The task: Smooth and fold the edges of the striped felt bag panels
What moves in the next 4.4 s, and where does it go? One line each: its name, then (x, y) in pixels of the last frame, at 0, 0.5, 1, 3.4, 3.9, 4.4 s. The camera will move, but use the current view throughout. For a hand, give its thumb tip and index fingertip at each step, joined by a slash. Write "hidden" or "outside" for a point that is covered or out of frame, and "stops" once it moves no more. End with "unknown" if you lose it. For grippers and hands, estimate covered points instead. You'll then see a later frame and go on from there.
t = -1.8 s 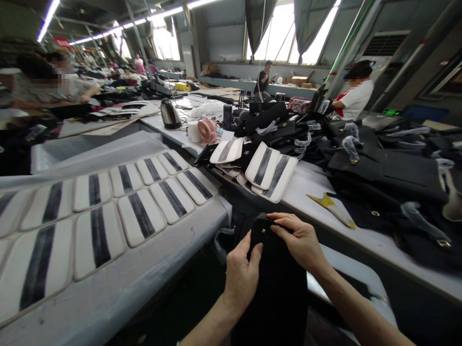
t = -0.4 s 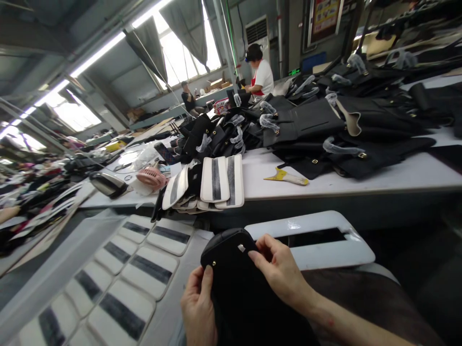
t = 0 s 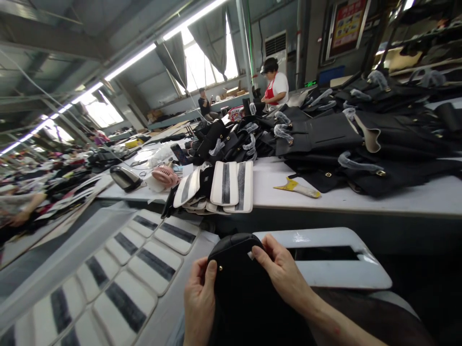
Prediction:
black leather bag with metal studs: (247, 293) (243, 291) (241, 290) outside outside outside
left hand: (215, 263)/(216, 264) (213, 259)/(218, 267) (213, 257)/(216, 267) outside unknown
right hand: (255, 244)/(266, 257) (252, 241)/(262, 257) (243, 241)/(259, 249) (291, 322)/(281, 302) (272, 327)/(262, 304) (240, 344)/(240, 319)

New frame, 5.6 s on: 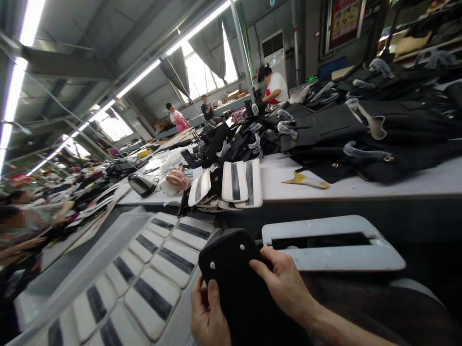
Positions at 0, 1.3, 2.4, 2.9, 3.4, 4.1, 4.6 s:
black leather bag with metal studs: (242, 290) (241, 289) (236, 299) (238, 298) (238, 306) (231, 319) (236, 325)
left hand: (210, 281)/(207, 276) (212, 262)/(216, 274) (206, 272)/(212, 283) (208, 270)/(214, 280) (215, 270)/(212, 254) (217, 258)/(225, 248) (223, 260)/(231, 247)
right hand: (253, 260)/(269, 273) (247, 238)/(260, 249) (247, 253)/(252, 260) (247, 261)/(252, 261) (246, 258)/(248, 249) (233, 268)/(231, 278) (240, 277)/(238, 286)

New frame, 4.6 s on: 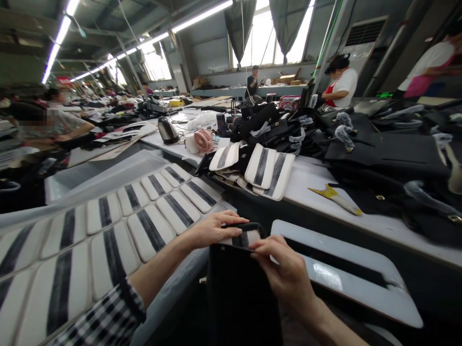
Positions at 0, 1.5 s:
left hand: (241, 232)/(251, 224) (217, 225)/(227, 223)
right hand: (258, 255)/(256, 262) (260, 237)/(262, 249)

